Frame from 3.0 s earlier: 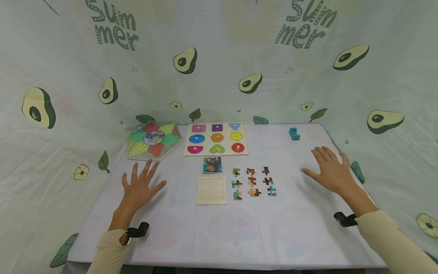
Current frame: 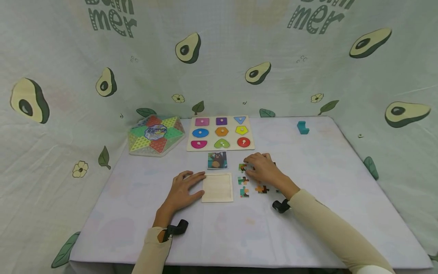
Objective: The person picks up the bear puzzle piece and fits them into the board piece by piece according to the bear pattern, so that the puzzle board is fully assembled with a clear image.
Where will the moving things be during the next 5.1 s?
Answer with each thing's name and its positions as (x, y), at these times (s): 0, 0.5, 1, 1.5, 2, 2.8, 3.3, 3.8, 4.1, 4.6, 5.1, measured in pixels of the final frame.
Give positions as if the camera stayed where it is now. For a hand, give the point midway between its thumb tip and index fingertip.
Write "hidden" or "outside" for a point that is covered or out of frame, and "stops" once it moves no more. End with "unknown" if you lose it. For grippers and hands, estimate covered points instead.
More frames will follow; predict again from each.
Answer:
olive green corner puzzle piece: (242, 167) (242, 167) (244, 164) (243, 164) (237, 167) (228, 172) (224, 174) (222, 176) (220, 177) (217, 178) (213, 178)
right hand: (246, 169) (245, 169) (247, 166) (246, 167) (240, 170) (231, 174) (227, 177) (224, 178) (222, 180) (219, 181) (216, 181)

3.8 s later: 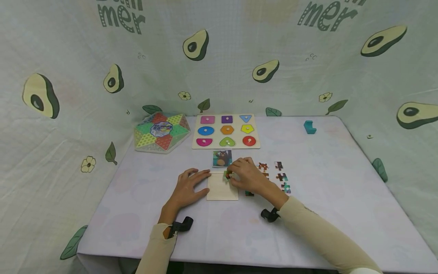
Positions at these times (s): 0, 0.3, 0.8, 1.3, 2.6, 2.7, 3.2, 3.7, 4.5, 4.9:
olive green corner puzzle piece: (228, 174) (226, 175) (222, 176) (218, 177) stops
right hand: (230, 177) (227, 178) (224, 179) (222, 180) (232, 175) (238, 174) (261, 169) (267, 168) stops

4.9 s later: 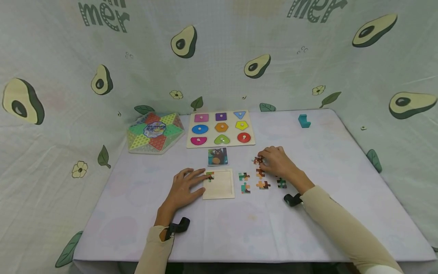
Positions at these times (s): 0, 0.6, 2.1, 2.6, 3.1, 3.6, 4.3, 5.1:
brown bear-face puzzle piece: (258, 160) (255, 161) (234, 169) (229, 172) (225, 174) (221, 175) (217, 174) (216, 175)
right hand: (262, 161) (258, 163) (237, 172) (232, 175) (228, 177) (224, 177) (221, 177) (220, 178)

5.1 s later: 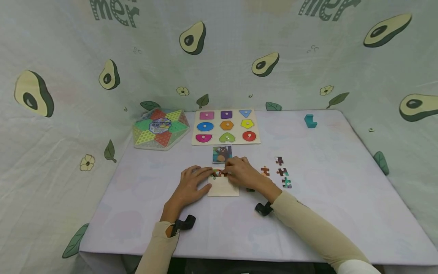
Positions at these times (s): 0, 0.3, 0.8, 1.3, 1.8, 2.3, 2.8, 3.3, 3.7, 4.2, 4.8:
dark purple corner puzzle piece: (279, 161) (279, 161) (279, 161) (279, 161) (279, 161) (279, 161) (281, 160) (277, 157) (272, 157) (259, 160) (252, 163)
right hand: (226, 176) (228, 175) (251, 166) (268, 163) (281, 162) (284, 161) (283, 162) (281, 157) (275, 158) (262, 163) (255, 165)

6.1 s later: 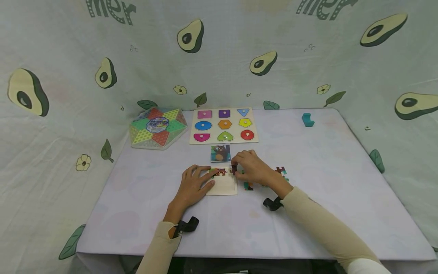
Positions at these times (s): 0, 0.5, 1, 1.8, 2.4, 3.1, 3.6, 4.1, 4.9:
teal and brown edge puzzle piece: (247, 173) (247, 173) (247, 173) (247, 173) (247, 173) (247, 173) (247, 172) (247, 170) (237, 170)
left hand: (216, 178) (216, 178) (216, 177) (216, 178) (231, 184) (226, 178) (214, 180) (213, 183) unknown
right hand: (235, 171) (232, 173) (231, 175) (241, 171) (253, 173) (250, 174) (249, 174) (251, 172) (239, 172)

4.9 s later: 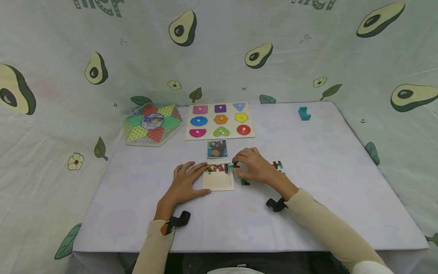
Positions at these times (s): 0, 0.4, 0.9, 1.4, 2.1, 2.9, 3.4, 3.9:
teal and brown edge puzzle piece: (233, 166) (227, 168) (220, 170) (214, 171) (209, 174) stops
right hand: (236, 168) (229, 170) (222, 172) (216, 175) (211, 177) (222, 174) (244, 168) (261, 165)

